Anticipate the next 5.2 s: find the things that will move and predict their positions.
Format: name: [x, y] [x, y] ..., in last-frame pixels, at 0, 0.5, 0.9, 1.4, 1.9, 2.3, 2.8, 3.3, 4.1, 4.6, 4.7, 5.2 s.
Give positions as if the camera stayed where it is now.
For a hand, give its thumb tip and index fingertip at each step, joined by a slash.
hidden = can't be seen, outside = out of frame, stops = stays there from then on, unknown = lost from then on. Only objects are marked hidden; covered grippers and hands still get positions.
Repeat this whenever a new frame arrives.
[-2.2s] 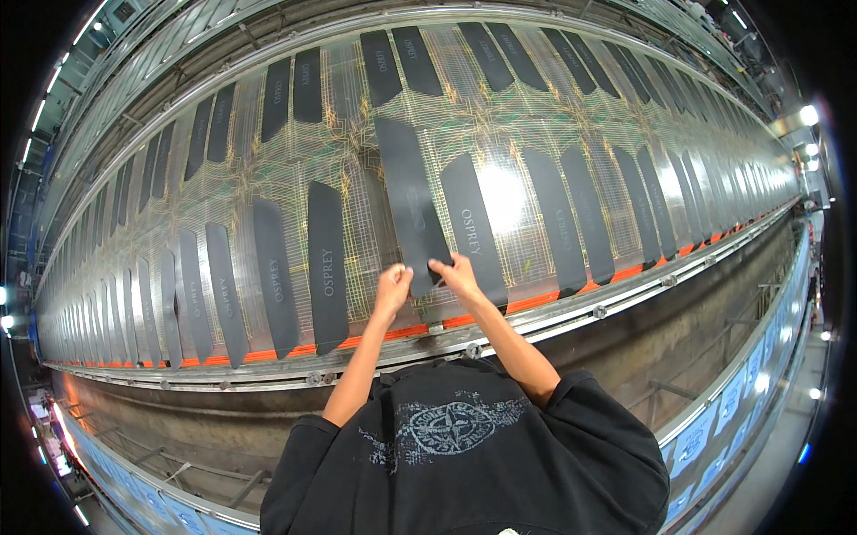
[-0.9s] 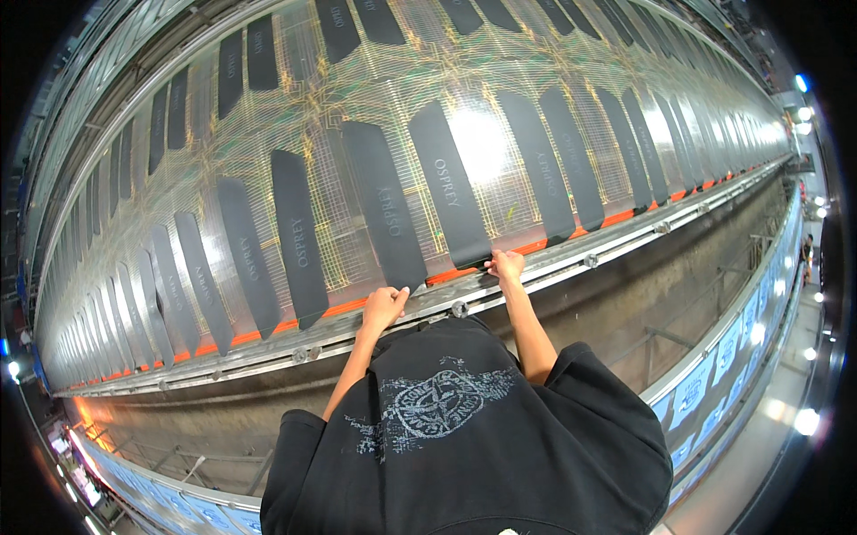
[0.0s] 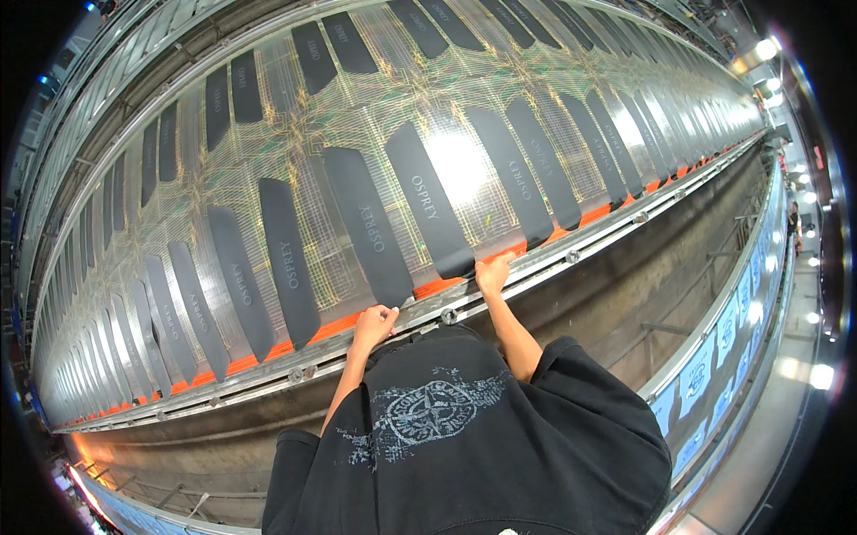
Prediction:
dark gray OSPREY fabric strip: [428, 198] [425, 197] [426, 199] [424, 175] [408, 154] [453, 213] [423, 198] stops
dark gray OSPREY fabric strip: [510, 174] [510, 174] [510, 174] [510, 174] [510, 174] [510, 174] [510, 174] [510, 174] [514, 171] [578, 33] [567, 55] [508, 165]
left hand: [394, 311]/[390, 320] [403, 312]/[408, 321] [424, 275]/[435, 295] [414, 218]/[419, 224] [359, 111]/[392, 95] [357, 260]/[349, 257] [451, 278]/[445, 280] [418, 286]/[410, 298] [476, 269]/[473, 279] [530, 181]/[540, 185] [518, 157]/[542, 152] [508, 223]/[507, 226]
right hand: [483, 263]/[498, 256] [461, 272]/[468, 269] [467, 245]/[460, 268] [426, 210]/[425, 221] [509, 209]/[500, 215] [536, 179]/[535, 173] [408, 111]/[409, 96] [532, 222]/[541, 221] [517, 209]/[512, 219] [609, 53]/[603, 84] [583, 89]/[579, 117] [523, 232]/[523, 249]

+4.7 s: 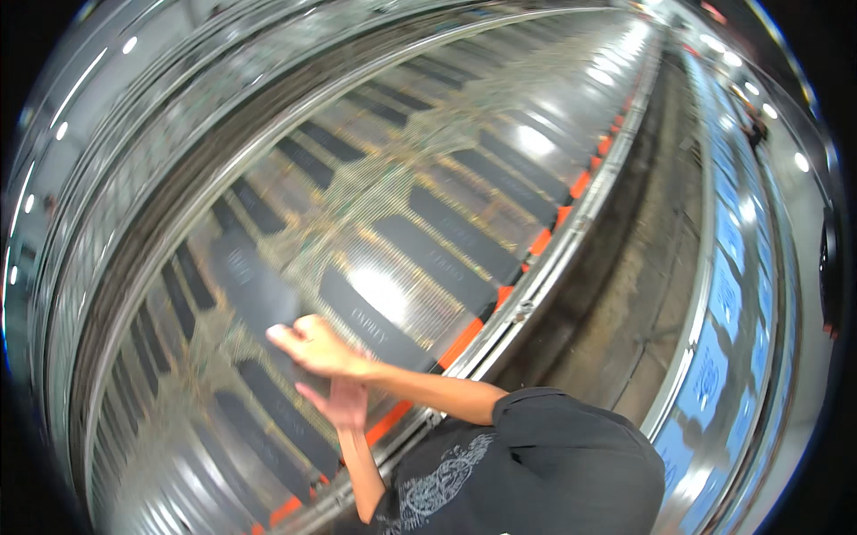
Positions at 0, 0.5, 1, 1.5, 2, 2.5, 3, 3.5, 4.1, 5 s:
dark gray OSPREY fabric strip: [254, 288] [342, 353] [337, 360] stops
dark gray OSPREY fabric strip: [372, 321] [372, 321] [372, 321] [371, 327] [361, 323] [338, 317] [254, 305] [346, 374] [367, 318] [376, 331]
left hand: [299, 389]/[337, 353] [376, 396]/[377, 399] [367, 407]/[358, 410] [413, 391]/[415, 395] [401, 361]/[403, 370] [340, 350]/[367, 353] [225, 409]/[243, 379] [268, 409]/[265, 401] [408, 396]/[411, 394] [412, 405]/[426, 414]
right hand: [274, 332]/[296, 356] [387, 405]/[399, 416] [440, 356]/[445, 360] [433, 362]/[437, 366] [407, 352]/[414, 361] [362, 333]/[371, 347] [287, 430]/[315, 424] [447, 329]/[454, 323] [322, 241]/[319, 233] [489, 299]/[498, 290]

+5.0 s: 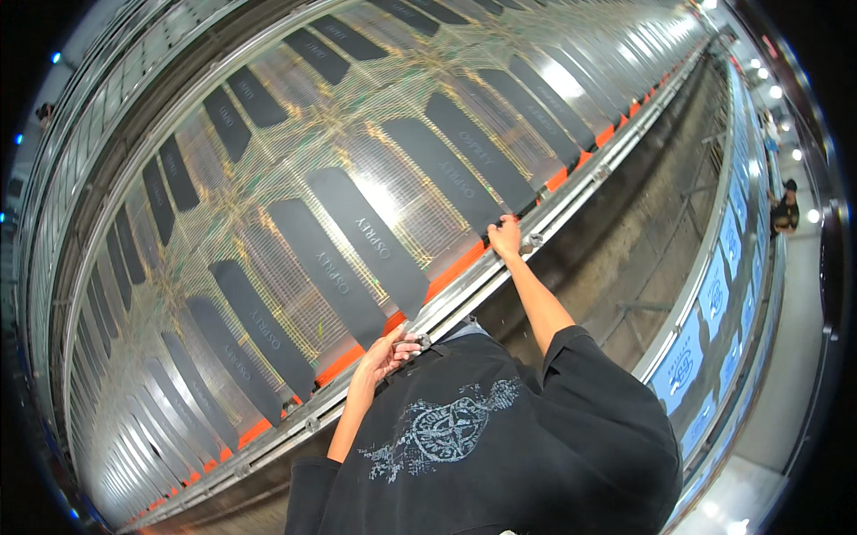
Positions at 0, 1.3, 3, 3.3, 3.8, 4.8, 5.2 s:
left hand: [400, 326]/[414, 338] [453, 172]/[464, 180] [378, 148]/[357, 149] [402, 187]/[385, 185] [487, 223]/[487, 222] [489, 233]/[487, 233] [499, 201]/[516, 223]
right hand: [493, 225]/[503, 217] [464, 165]/[471, 180] [482, 249]/[494, 264] [512, 212]/[516, 217] [536, 202]/[533, 190] [515, 201]/[525, 195] [507, 200]/[509, 212]

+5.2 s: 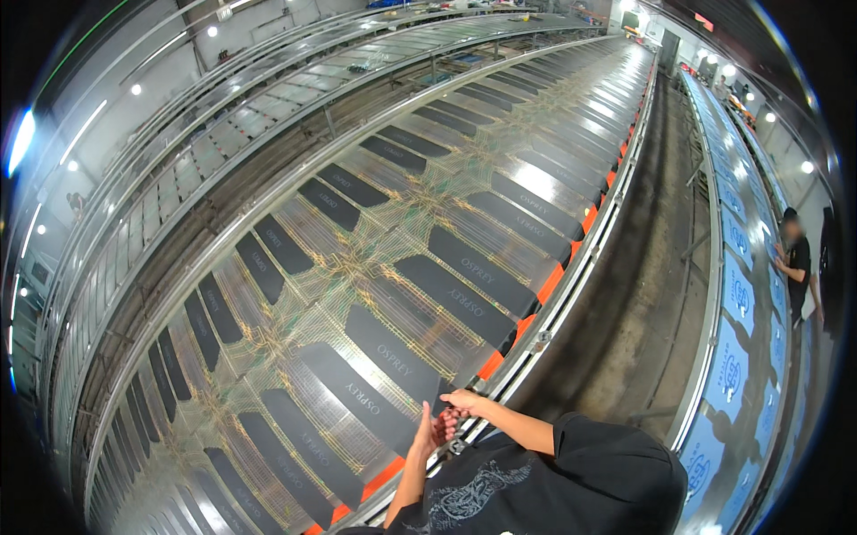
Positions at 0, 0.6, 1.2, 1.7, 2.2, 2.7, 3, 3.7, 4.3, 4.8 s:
dark gray OSPREY fabric strip: [395, 358] [282, 303] [388, 374] [399, 359] [384, 368] stops
dark gray OSPREY fabric strip: [455, 300] [455, 300] [455, 300] [455, 300] [455, 300] [455, 300] [454, 305] [445, 290] [451, 254] [452, 291]
left hand: [426, 404]/[450, 419] [285, 310]/[297, 303] [300, 401]/[300, 399] [432, 431]/[427, 431] [434, 423]/[419, 436] [447, 392]/[443, 403] [472, 385]/[476, 398] [464, 319]/[474, 319] [392, 251]/[397, 249] [399, 363]/[397, 364]
right hand: [441, 396]/[445, 408] [331, 295]/[353, 318] [478, 329]/[478, 321] [354, 291]/[347, 284] [462, 316]/[465, 304] [509, 316]/[518, 314] [503, 316]/[510, 323] [477, 309]/[487, 310] [499, 275]/[503, 280] [486, 233]/[501, 231]

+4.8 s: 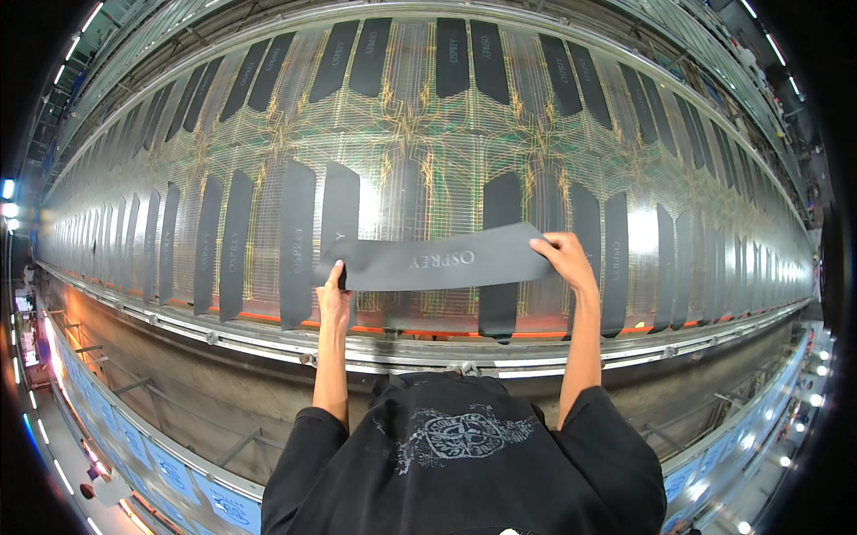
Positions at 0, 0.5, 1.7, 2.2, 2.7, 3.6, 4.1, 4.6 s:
dark gray OSPREY fabric strip: [435, 261] [419, 252] [417, 258] stops
dark gray OSPREY fabric strip: [501, 217] [501, 217] [501, 217] [501, 217] [508, 268] [566, 247] [481, 364] [512, 311]
left hand: [339, 261]/[340, 257] [415, 160]/[407, 158] [428, 306]/[430, 305] [442, 331]/[444, 330] [446, 318]/[450, 320] [488, 217]/[491, 227] [380, 225]/[388, 221] [421, 339]/[415, 333]
right hand: [533, 246]/[548, 262] [436, 346]/[439, 356] [516, 322]/[513, 330] [512, 333]/[539, 336] [497, 327]/[501, 334] [557, 269]/[552, 283] [541, 403]/[551, 404] [607, 256]/[607, 258]

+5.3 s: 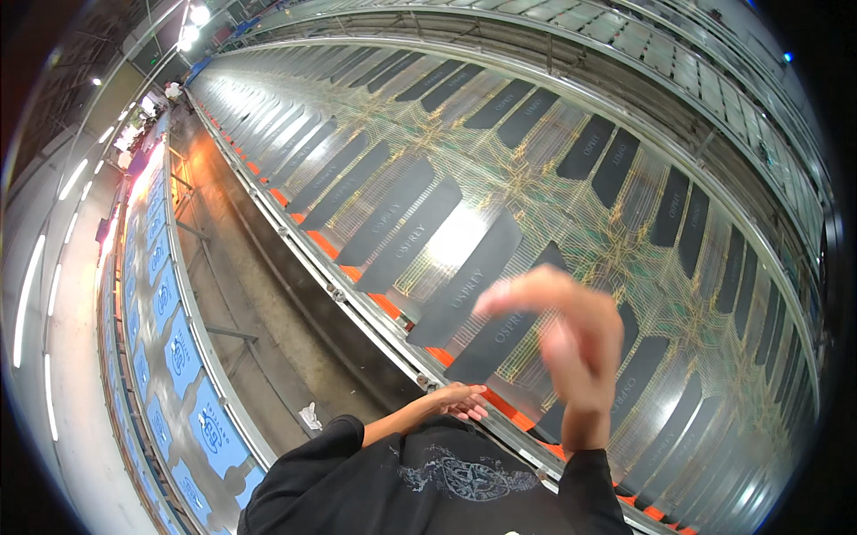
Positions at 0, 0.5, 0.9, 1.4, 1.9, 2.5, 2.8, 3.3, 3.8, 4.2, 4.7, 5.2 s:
dark gray OSPREY fabric strip: [598, 379] [598, 379] [598, 379] [598, 379] [598, 379] [596, 376] [596, 377] [600, 374] [598, 375] [652, 360] [669, 314] [585, 371]
left hand: [486, 384]/[485, 400] [464, 381]/[468, 390] [447, 394]/[452, 403] [463, 407]/[465, 416] [537, 412]/[533, 411] [539, 418]/[528, 416] [539, 416]/[530, 420] [559, 412]/[550, 413] [553, 418]/[541, 425] [659, 365]/[655, 367] [636, 346]/[627, 353] [532, 411]/[526, 412]

